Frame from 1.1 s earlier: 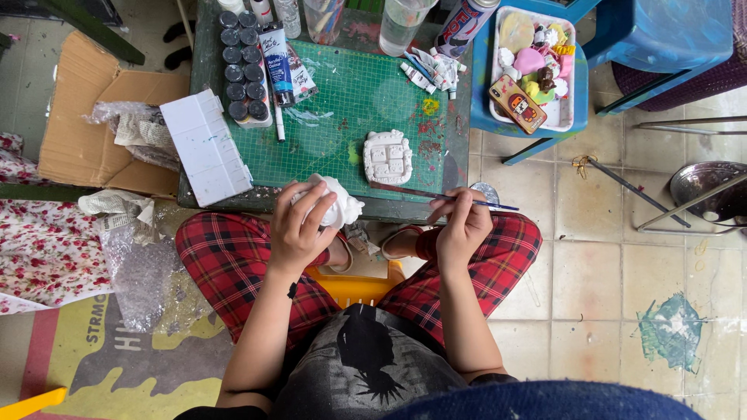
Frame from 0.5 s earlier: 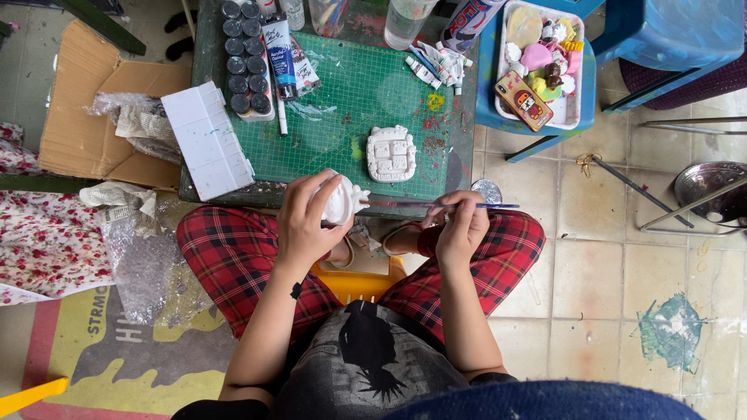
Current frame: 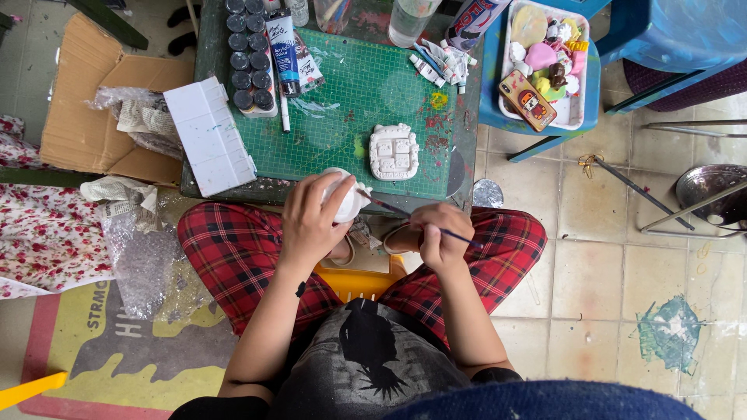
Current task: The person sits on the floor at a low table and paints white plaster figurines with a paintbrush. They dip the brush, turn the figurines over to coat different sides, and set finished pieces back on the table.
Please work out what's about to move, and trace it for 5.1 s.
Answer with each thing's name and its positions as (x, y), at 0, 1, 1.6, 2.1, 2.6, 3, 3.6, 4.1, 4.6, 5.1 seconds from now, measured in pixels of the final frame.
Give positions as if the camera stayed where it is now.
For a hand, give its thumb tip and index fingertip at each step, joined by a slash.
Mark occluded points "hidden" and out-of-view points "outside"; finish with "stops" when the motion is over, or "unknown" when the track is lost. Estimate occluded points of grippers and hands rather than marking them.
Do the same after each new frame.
white plaster figurine: (343, 196) (366, 197) (361, 202) (356, 201) (349, 197) (341, 193) (336, 181) (346, 190) (336, 191) (338, 183)
blue-handled paintbrush: (418, 219) (394, 194) (391, 204) (389, 199) (384, 204) (389, 195) (449, 180) (469, 208) (456, 199) (445, 196)
left hand: (348, 214)/(353, 179) (380, 220)/(367, 189) (369, 229)/(344, 171) (365, 221)/(349, 175) (361, 220)/(328, 174) (350, 213)/(328, 172) (351, 199)/(329, 158) (364, 218)/(318, 152) (321, 193)/(339, 172) (320, 182)/(343, 163)
right hand: (431, 222)/(421, 223) (381, 201)/(376, 182) (387, 204)/(376, 183) (376, 210)/(384, 196) (368, 208)/(386, 198) (375, 189)/(388, 191) (472, 175)/(457, 182) (469, 195)/(454, 202) (466, 192)/(452, 198) (450, 189)/(452, 189)

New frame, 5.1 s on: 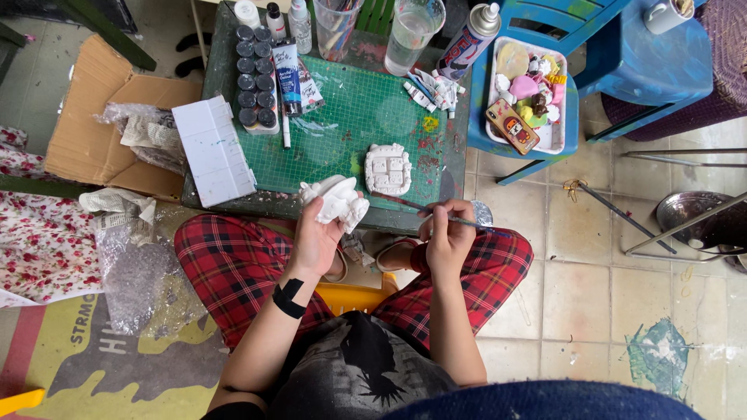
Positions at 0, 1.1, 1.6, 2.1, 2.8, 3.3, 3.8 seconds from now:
white plaster figurine: (335, 201) (334, 177) (328, 170) (328, 171) (323, 174) stops
blue-handled paintbrush: (437, 215) (419, 237) (415, 226) (432, 213) (415, 230) (430, 223) (441, 192)
left hand: (318, 199)/(340, 182) (333, 177)/(333, 157) (329, 172)/(331, 152) (317, 167)/(336, 155) (311, 172)/(331, 158) (324, 179)/(334, 155) (338, 196)/(331, 151)
right hand: (441, 209)/(443, 209) (421, 233)/(425, 233) (435, 211)/(417, 218) (436, 204)/(428, 205) (421, 210)/(413, 223) (432, 200)/(420, 214) (448, 177)/(438, 187)

